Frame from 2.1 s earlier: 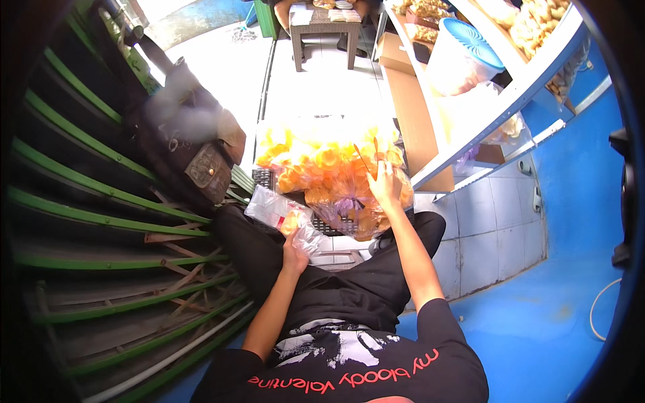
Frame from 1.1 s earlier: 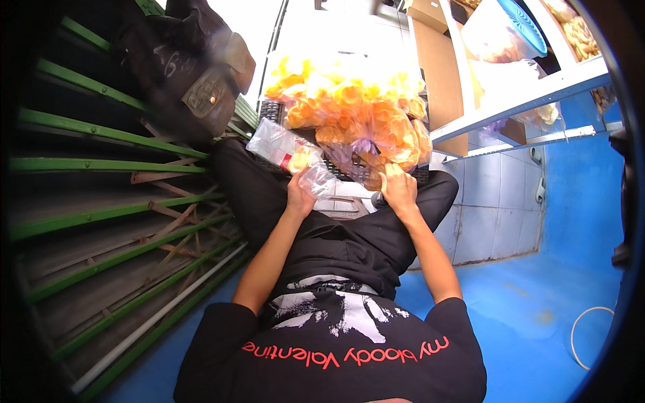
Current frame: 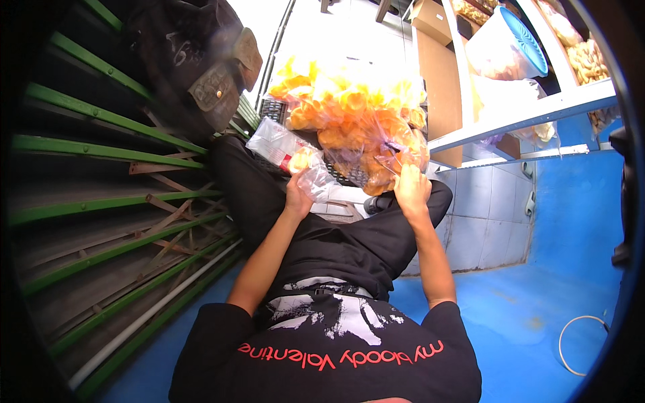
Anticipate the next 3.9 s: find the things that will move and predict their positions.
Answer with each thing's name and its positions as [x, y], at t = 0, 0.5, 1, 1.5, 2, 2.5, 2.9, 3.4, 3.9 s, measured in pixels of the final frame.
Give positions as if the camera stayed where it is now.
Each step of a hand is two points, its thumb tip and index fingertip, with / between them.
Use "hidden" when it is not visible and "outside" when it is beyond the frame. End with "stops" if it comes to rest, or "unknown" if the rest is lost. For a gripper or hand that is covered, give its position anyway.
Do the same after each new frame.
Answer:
small black tongs: [391, 163] [382, 165] [388, 158] [388, 169] [390, 163] [405, 153] [417, 150] [398, 150] [366, 197]
small clear plastic bag: [310, 172] [310, 172] [309, 173] [309, 173] [309, 172] [309, 172] [307, 173] [310, 170] [319, 162]
round orange cracker: hidden hidden hidden hidden [368, 154] [386, 137] [405, 131] [381, 135] [344, 186]
right hand: [395, 177]/[403, 175] [388, 175]/[395, 172] [396, 167]/[397, 164] [397, 173]/[398, 170] [397, 172]/[403, 172] [408, 166]/[409, 168] [417, 160]/[418, 162] [399, 167]/[396, 170] [372, 214]/[370, 217]

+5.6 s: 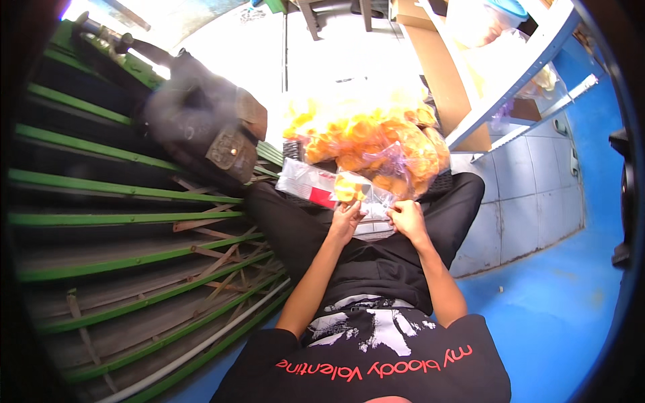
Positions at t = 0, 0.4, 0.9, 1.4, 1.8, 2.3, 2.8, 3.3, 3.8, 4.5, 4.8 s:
small black tongs: [377, 205] [373, 211] [422, 167] [428, 195] [385, 172] [405, 163] [398, 168] [396, 171] [403, 175] [411, 166] [415, 161]
small clear plastic bag: [357, 194] [349, 197] [336, 192] stops
left hand: [357, 202]/[356, 196] [340, 195]/[348, 189] [329, 193]/[336, 186] [333, 192]/[340, 186] stops
right hand: [386, 210]/[389, 215] [380, 223]/[390, 223] [430, 183]/[440, 180] [443, 204]/[449, 192] [398, 175]/[403, 167] [417, 171]/[425, 164] [414, 167]/[414, 160] [406, 177]/[409, 166] [414, 180]/[419, 174] [425, 172]/[430, 169] [427, 170]/[432, 169]

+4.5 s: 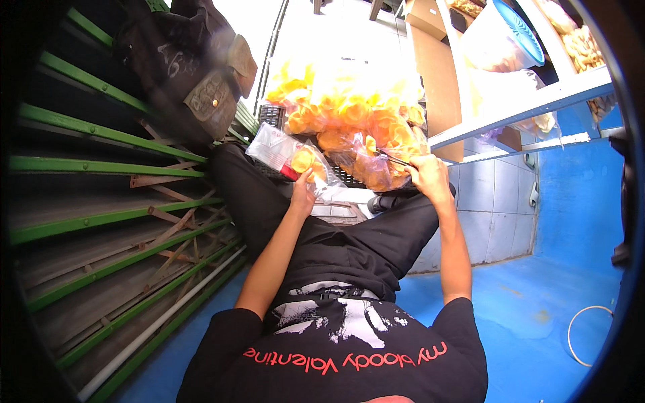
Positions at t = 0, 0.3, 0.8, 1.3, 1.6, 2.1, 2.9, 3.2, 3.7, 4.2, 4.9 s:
small black tongs: [395, 159] [399, 155] [408, 154] [367, 208] [358, 203] [352, 184] [384, 185] [392, 157] [393, 151] [403, 158] [361, 202]
round orange cracker: [370, 145] [375, 145] [394, 133] [342, 193] [335, 192] [321, 170] hidden hidden hidden hidden hidden
round orange cracker: hidden hidden hidden hidden hidden hidden hidden hidden [372, 146] [384, 142] [330, 185]
right hand: [407, 168]/[412, 166] [409, 167]/[414, 167] [416, 166]/[419, 166] [387, 217]/[390, 216] [373, 211]/[376, 215] [359, 191]/[360, 195] [396, 197]/[400, 191] [405, 165]/[409, 159] [403, 157]/[405, 150] [411, 176]/[409, 179] [365, 205]/[363, 209]

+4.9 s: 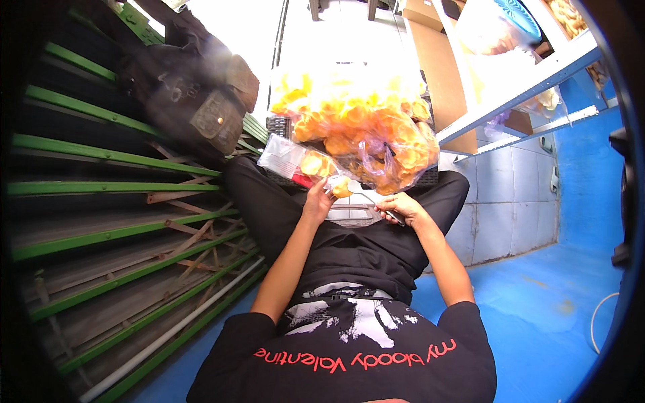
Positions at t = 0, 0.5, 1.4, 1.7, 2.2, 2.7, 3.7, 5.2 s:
small black tongs: [373, 203] [364, 207] [358, 200] [354, 188] [360, 190] [373, 186] hidden hidden
small clear plastic bag: [326, 172] [322, 173] [326, 174] [331, 174] [336, 175] [333, 175] [359, 208] [361, 207]
round orange cracker: [342, 188] [330, 187] [332, 180] [326, 177] hidden hidden hidden hidden
left hand: [323, 179]/[329, 175] [337, 187]/[327, 177] [342, 191]/[342, 189] [352, 194]/[351, 190] [344, 183]/[341, 180] [323, 178]/[321, 177] [345, 194]/[342, 192] [367, 201]/[363, 179]
right hand: [377, 206]/[376, 209] [368, 208]/[367, 213] [362, 204]/[361, 209] [360, 198]/[361, 203] [364, 196]/[374, 195] [379, 200]/[388, 191] [380, 190]/[370, 167] [368, 191]/[366, 200]

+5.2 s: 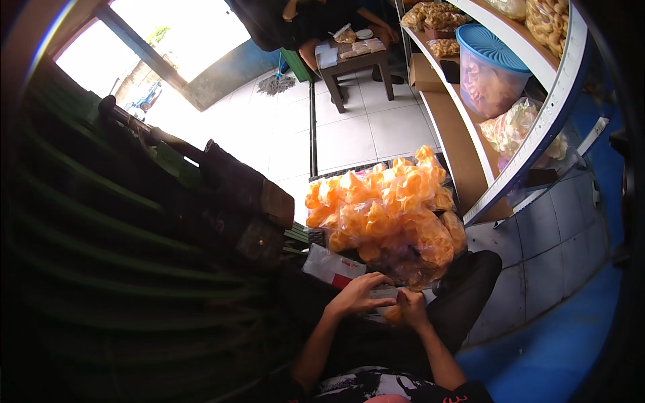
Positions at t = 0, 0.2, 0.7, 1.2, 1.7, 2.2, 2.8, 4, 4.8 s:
small clear plastic bag: [390, 307] [390, 309] [382, 305] [399, 293] [379, 296] [378, 295] [385, 296] [376, 302] [390, 297]
left hand: [391, 304]/[389, 284] [391, 301]/[390, 285] [380, 288]/[383, 286] [389, 296]/[389, 275] [374, 294]/[376, 290] [371, 289]/[372, 286] [382, 290]/[383, 291] [352, 268]/[356, 267] [389, 293]/[397, 286]
right hand: [396, 292]/[397, 298] [393, 295]/[394, 299] [378, 310]/[387, 300] [399, 293]/[400, 294] [397, 281]/[399, 273] [347, 276]/[365, 200] [385, 297]/[389, 285] [381, 289]/[377, 290] [385, 303]/[389, 289]

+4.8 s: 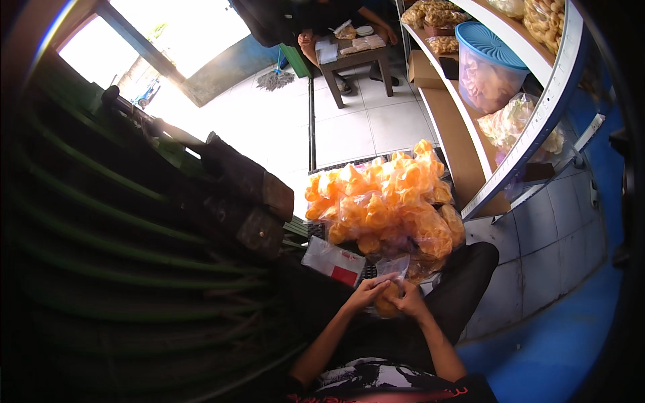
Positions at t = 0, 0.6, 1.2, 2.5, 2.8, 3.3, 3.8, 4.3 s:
small clear plastic bag: [389, 289] [387, 290] [393, 289] [382, 286] [382, 286] [381, 265] [383, 288] [385, 292]
left hand: [389, 284]/[396, 278] [386, 288]/[393, 269] [363, 267]/[365, 250] [377, 273]/[388, 273] [364, 273]/[373, 270] [375, 261]/[377, 251] [378, 272]/[381, 266] [383, 286]/[384, 275]
right hand: [384, 295]/[388, 281] [384, 299]/[384, 285] [388, 295]/[384, 288] [382, 294]/[384, 282] [387, 281]/[389, 266] [386, 270]/[387, 260] [384, 276]/[382, 277] [400, 279]/[396, 280]

